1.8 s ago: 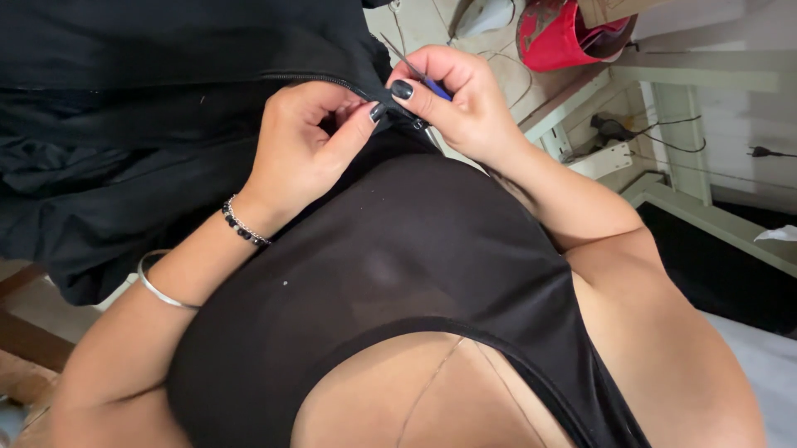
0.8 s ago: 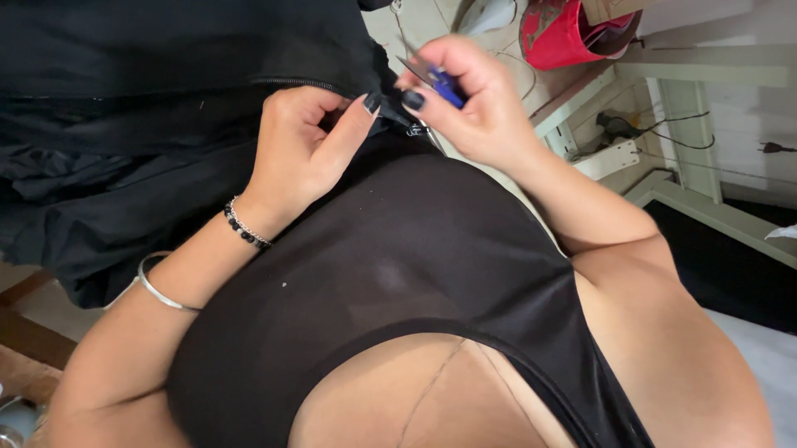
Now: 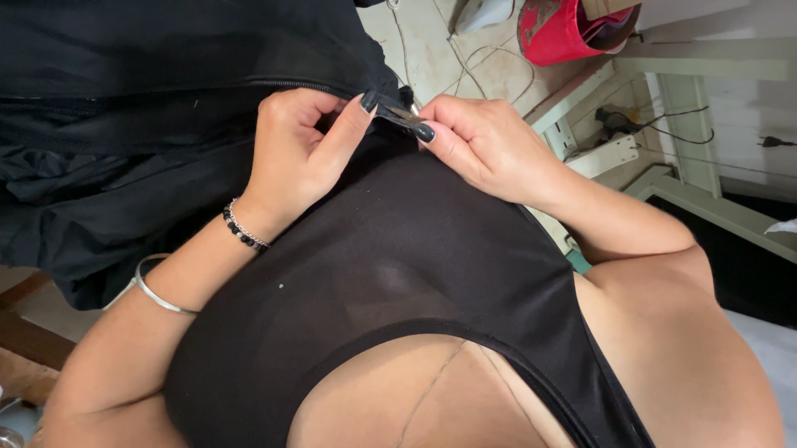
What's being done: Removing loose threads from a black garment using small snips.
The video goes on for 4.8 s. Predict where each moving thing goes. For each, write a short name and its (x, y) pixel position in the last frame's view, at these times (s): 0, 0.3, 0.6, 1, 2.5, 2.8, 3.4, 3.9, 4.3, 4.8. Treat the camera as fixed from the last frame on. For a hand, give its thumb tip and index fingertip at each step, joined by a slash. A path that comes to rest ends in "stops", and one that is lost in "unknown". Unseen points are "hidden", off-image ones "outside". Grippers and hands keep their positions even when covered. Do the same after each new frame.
black zippered garment: (187, 109) (188, 109) (190, 110) (190, 113) (162, 143) (161, 139) (155, 127) (154, 115) (151, 125) (170, 140)
blue-handled thread snips: (408, 119) (404, 119) (404, 117) (399, 122) (399, 88) (403, 82) (396, 67) (407, 57) (461, 107) (426, 130)
left hand: (369, 98)/(325, 153) (369, 97)/(323, 153) (368, 101)/(340, 152) (377, 123)/(376, 145) (361, 108)/(339, 128) (361, 108)/(343, 123) (362, 103)/(352, 105) (360, 97)/(341, 110) (362, 106)/(341, 115) (373, 124)/(354, 133)
right hand: (424, 130)/(424, 137) (420, 130)/(417, 140) (419, 127)/(418, 140) (413, 128)/(414, 140) (366, 97)/(375, 90) (372, 92)/(376, 92) (367, 84)/(370, 91) (373, 71)/(373, 80) (450, 127)/(435, 94) (435, 144)/(448, 140)

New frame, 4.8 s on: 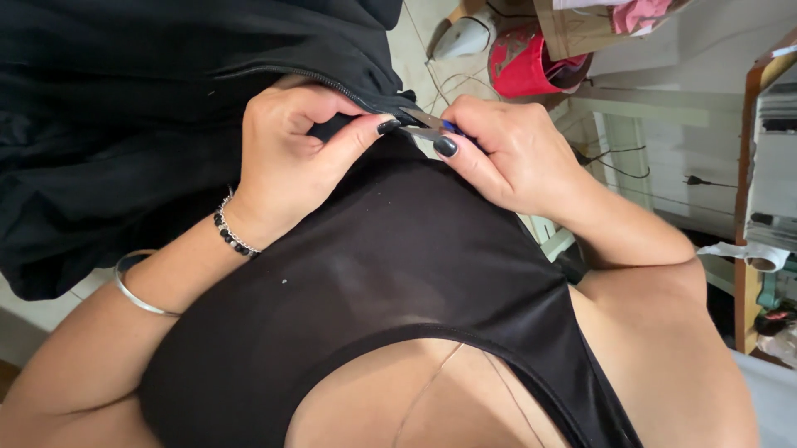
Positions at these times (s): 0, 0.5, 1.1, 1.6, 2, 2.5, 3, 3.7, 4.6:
black zippered garment: (181, 109) (183, 109) (183, 109) (180, 106) (185, 107) (190, 102) (149, 98) (79, 60) (189, 110)
blue-handled thread snips: (436, 127) (428, 122) (421, 118) (431, 120) (416, 108) (425, 81) (420, 89) (407, 79) (426, 90)
left hand: (386, 117)/(367, 124) (388, 115)/(371, 121) (386, 119)/(367, 124) (387, 120)/(376, 126) (370, 120)/(359, 125) (384, 111)/(370, 120) (378, 100)/(356, 124) (346, 85)/(345, 97) (382, 101)/(370, 125)
right hand: (447, 139)/(452, 139) (445, 131)/(447, 139) (425, 118)/(450, 139) (429, 132)/(437, 143) (402, 96)/(394, 93) (400, 87)/(395, 95) (390, 92)/(387, 93) (373, 83)/(378, 71) (398, 95)/(394, 82)

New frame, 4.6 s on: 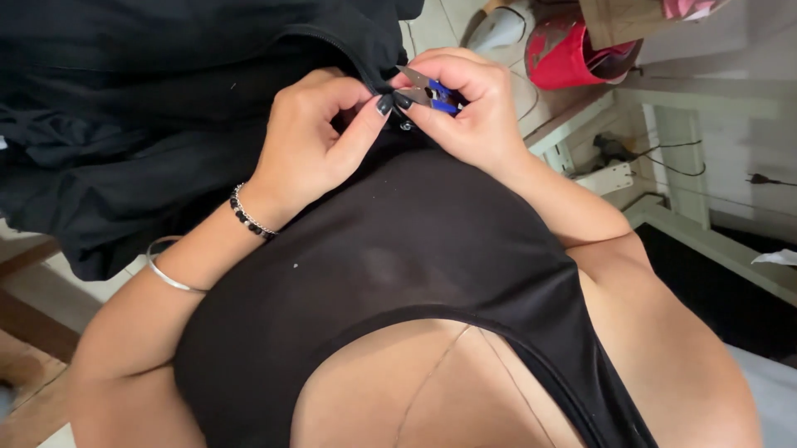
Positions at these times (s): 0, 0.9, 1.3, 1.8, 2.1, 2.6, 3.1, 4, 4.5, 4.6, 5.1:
black zippered garment: (199, 100) (214, 98) (218, 90) (219, 97) (221, 99) (224, 100) (224, 100) (223, 101) (229, 104) stops
blue-handled thread snips: (431, 95) (437, 91) (449, 78) (459, 135) (444, 147) (431, 140) (427, 138) (428, 127) (430, 116) (434, 113) (439, 100)
left hand: (386, 102)/(373, 126) (388, 119)/(393, 114) (391, 114)/(378, 127) (386, 119)/(375, 130) (387, 126)/(380, 137) (394, 130)/(386, 145) (395, 132)/(389, 144) (387, 132)/(377, 139) (398, 132)/(393, 134) stops
right hand: (403, 99)/(399, 85) (407, 99)/(402, 104) (427, 90)/(426, 75) (463, 151)/(458, 135) (454, 152)/(451, 152) (444, 148)/(447, 149) (442, 145)/(441, 150) (415, 134)/(406, 116) (418, 119)/(416, 109) (415, 114)/(412, 112) (409, 109)/(400, 115)

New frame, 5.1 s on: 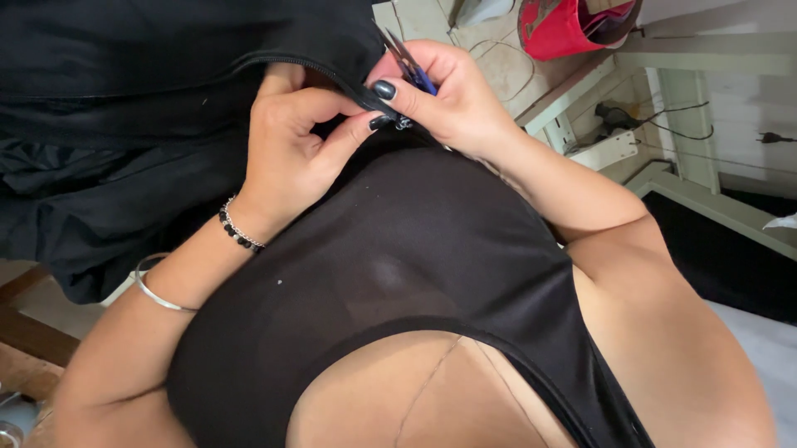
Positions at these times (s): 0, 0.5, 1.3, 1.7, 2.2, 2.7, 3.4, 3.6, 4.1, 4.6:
blue-handled thread snips: (415, 70) (447, 36) (412, 112) (405, 110) (399, 108) (406, 111) (406, 115) (404, 109) (400, 115) (422, 90)
right hand: (381, 86)/(375, 93) (439, 41)/(416, 60) (426, 123)/(435, 122) (416, 120)/(430, 125) (406, 110)/(450, 136) (417, 118)/(442, 135) (420, 123)/(435, 135) (417, 118)/(441, 136) (413, 123)/(445, 139) (382, 103)/(385, 80)

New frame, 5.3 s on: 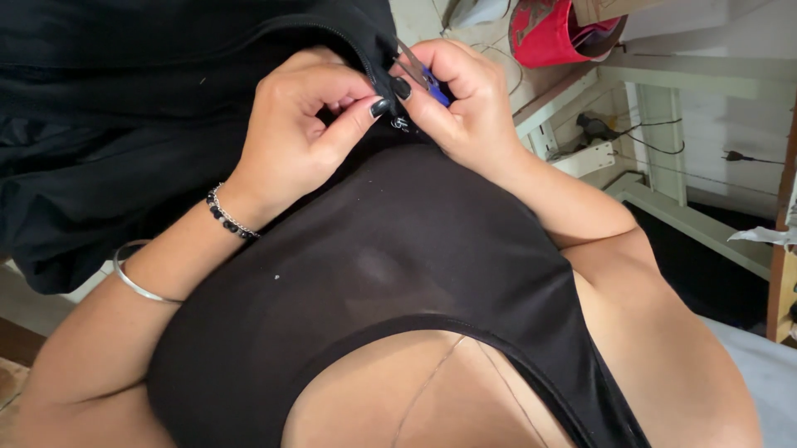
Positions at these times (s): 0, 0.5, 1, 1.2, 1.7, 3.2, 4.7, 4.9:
black zippered garment: (181, 102) (179, 94) (176, 91) (174, 90) (174, 92) (99, 63) (88, 71) (88, 80)
blue-handled thread snips: (425, 77) (431, 72) (429, 73) (433, 61) (433, 68) hidden outside outside
left hand: (382, 98)/(375, 113) (379, 86)/(367, 98) (377, 69)/(366, 87) (380, 74)/(355, 63) (374, 74)/(353, 95) (311, 36)/(323, 16) (275, 24)/(280, 15) (273, 14)/(278, 11)

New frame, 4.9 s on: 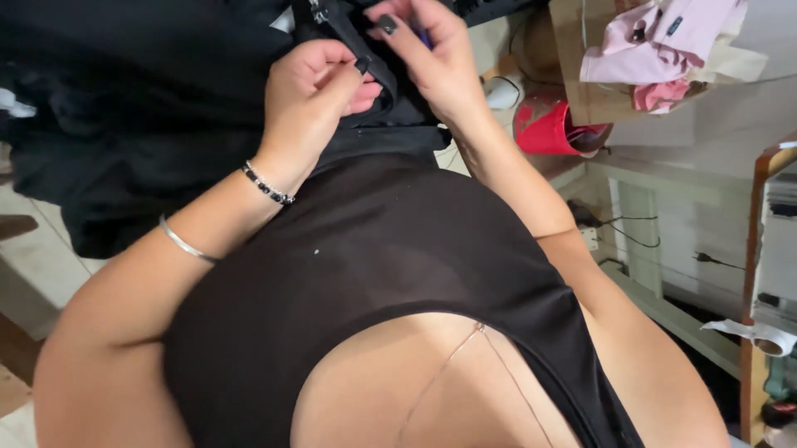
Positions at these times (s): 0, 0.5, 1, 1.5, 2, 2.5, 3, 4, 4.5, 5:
black zippered garment: (205, 85) (215, 102) (220, 101) (226, 106) (230, 108) (230, 108) (234, 108) stops
blue-handled thread snips: (421, 31) (421, 67) (429, 76) (404, 100) (400, 99) (402, 100) (402, 100) (424, 84) (419, 73) (416, 81)
left hand: (357, 65)/(360, 64) (370, 73)/(375, 73) (366, 77)/(370, 77) (370, 79)/(374, 82) (375, 84)/(378, 86) (375, 87)/(377, 87) (381, 91)/(381, 92) (383, 84)/(376, 85) (381, 88)/(380, 90) (381, 91)/(379, 95)
right hand: (379, 26)/(370, 20) (385, 69)/(385, 59) (409, 74)/(408, 68) (419, 112)/(416, 115) (413, 111)/(413, 115) (413, 113)/(416, 118) (413, 108)/(409, 126) (399, 77)/(397, 68) (411, 81)/(408, 72) (407, 90)/(404, 75)

